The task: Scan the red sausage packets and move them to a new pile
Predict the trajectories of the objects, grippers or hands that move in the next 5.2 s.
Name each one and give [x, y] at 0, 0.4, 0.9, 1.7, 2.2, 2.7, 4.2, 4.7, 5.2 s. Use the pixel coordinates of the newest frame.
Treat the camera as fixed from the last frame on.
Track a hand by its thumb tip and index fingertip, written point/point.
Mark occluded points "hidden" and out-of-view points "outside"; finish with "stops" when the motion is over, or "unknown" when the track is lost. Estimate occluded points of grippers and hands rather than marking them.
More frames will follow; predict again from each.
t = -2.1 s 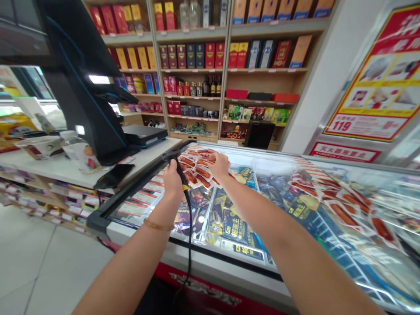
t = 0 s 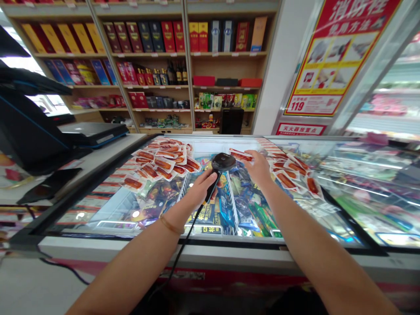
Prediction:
black corded barcode scanner: [219, 169] [191, 159] [113, 166] [207, 164] [203, 165] [204, 166] [203, 167] [115, 157] [150, 160]
red sausage packet: [241, 156] [227, 153] [170, 151] hidden hidden hidden hidden hidden hidden
red sausage packet: hidden hidden hidden [258, 161] [254, 160] [241, 163] [234, 160] [179, 141] hidden
left hand: [219, 173]/[219, 176] [191, 154]/[194, 164] [111, 160]/[119, 167] [209, 161]/[209, 169] [205, 163]/[204, 171] [206, 165]/[205, 171] [206, 163]/[206, 171] [113, 151]/[120, 158] [149, 152]/[155, 162]
right hand: [245, 160]/[245, 152] [229, 157]/[229, 149] [172, 149]/[175, 144] [249, 164]/[258, 159] [255, 165]/[257, 158] [245, 163]/[243, 156] [239, 159]/[238, 156] [182, 145]/[180, 136] [210, 156]/[210, 147]

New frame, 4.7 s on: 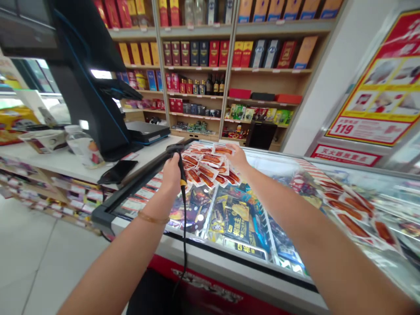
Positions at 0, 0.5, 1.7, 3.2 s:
black corded barcode scanner: [178, 158] [207, 166] [264, 189] [278, 188]
red sausage packet: hidden hidden [290, 192] [295, 177]
left hand: [179, 153]/[182, 160] [208, 159]/[210, 169] [270, 187]/[262, 193] [280, 194]/[273, 196]
right hand: [227, 155]/[226, 146] [252, 170]/[253, 161] [291, 193]/[296, 189] [300, 182]/[301, 175]

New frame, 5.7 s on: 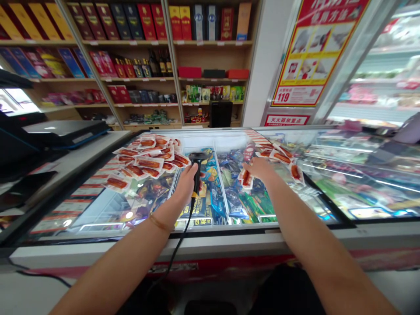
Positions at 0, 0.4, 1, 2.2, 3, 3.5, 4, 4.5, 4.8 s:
black corded barcode scanner: [197, 166] [201, 168] [207, 165] [202, 163] [67, 167] [128, 153] [189, 163] [192, 165] [192, 164]
red sausage packet: [247, 177] [247, 178] [237, 155] [231, 154] [120, 143] hidden hidden hidden hidden
red sausage packet: hidden hidden hidden hidden hidden hidden [271, 154] [249, 155] [245, 161]
left hand: [200, 162]/[198, 170] [204, 165]/[202, 173] [207, 168]/[208, 174] [203, 165]/[203, 171] [59, 160]/[74, 168] [125, 148]/[135, 156] [189, 155]/[192, 164] [193, 160]/[194, 169] [194, 160]/[194, 169]
right hand: [244, 163]/[251, 164] [246, 177]/[247, 166] [239, 158]/[244, 153] [236, 158]/[242, 154] [144, 145]/[143, 140] [186, 148]/[186, 140] [267, 157]/[266, 154] [243, 158]/[244, 159] [247, 150]/[247, 150]

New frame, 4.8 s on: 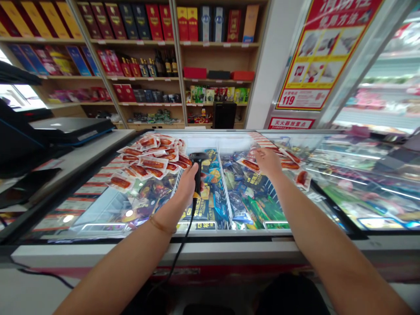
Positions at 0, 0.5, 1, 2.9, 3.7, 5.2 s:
black corded barcode scanner: [198, 166] [201, 168] [203, 168] [177, 157] [90, 159] [203, 168]
red sausage packet: [250, 164] [249, 164] [250, 156] [225, 152] [160, 138] hidden
red sausage packet: [302, 179] [302, 179] [302, 179] [302, 179] hidden [290, 180]
left hand: [199, 162]/[199, 171] [204, 164]/[203, 173] [206, 164]/[205, 172] [176, 152]/[180, 163] [88, 154]/[101, 163] [205, 167]/[204, 173]
right hand: [253, 153]/[252, 153] [248, 168]/[249, 160] [245, 152]/[250, 148] [225, 153]/[229, 150] [162, 135]/[167, 133] [290, 181]/[289, 171]

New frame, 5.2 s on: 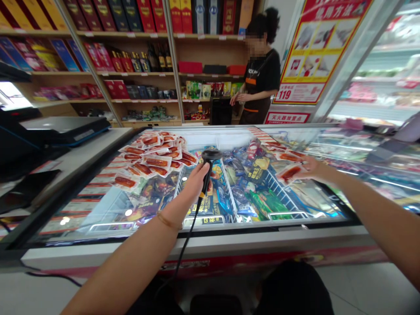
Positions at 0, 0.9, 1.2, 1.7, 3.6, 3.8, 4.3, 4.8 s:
red sausage packet: [291, 173] [231, 151] [232, 150] hidden hidden hidden hidden hidden
red sausage packet: [289, 157] [289, 157] [289, 157] [289, 157] hidden [255, 154] [241, 161] [246, 155]
right hand: [291, 174]/[290, 164] [233, 155]/[233, 150] [233, 154]/[234, 150] unknown

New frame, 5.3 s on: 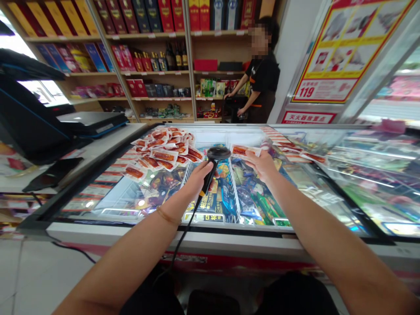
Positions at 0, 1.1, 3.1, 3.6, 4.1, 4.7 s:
black corded barcode scanner: [215, 160] [218, 159] [203, 156] [214, 164] [221, 165] [216, 158]
red sausage packet: [315, 158] [315, 158] [299, 157] [249, 162] [248, 156] [247, 148]
left hand: [215, 162]/[214, 169] [216, 164]/[216, 169] [203, 153]/[204, 163] [215, 161]/[216, 169] [221, 165]/[221, 173] [214, 163]/[216, 168]
right hand: [246, 152]/[248, 151] [246, 151]/[249, 151] [289, 158]/[296, 158] [248, 157]/[254, 150] unknown

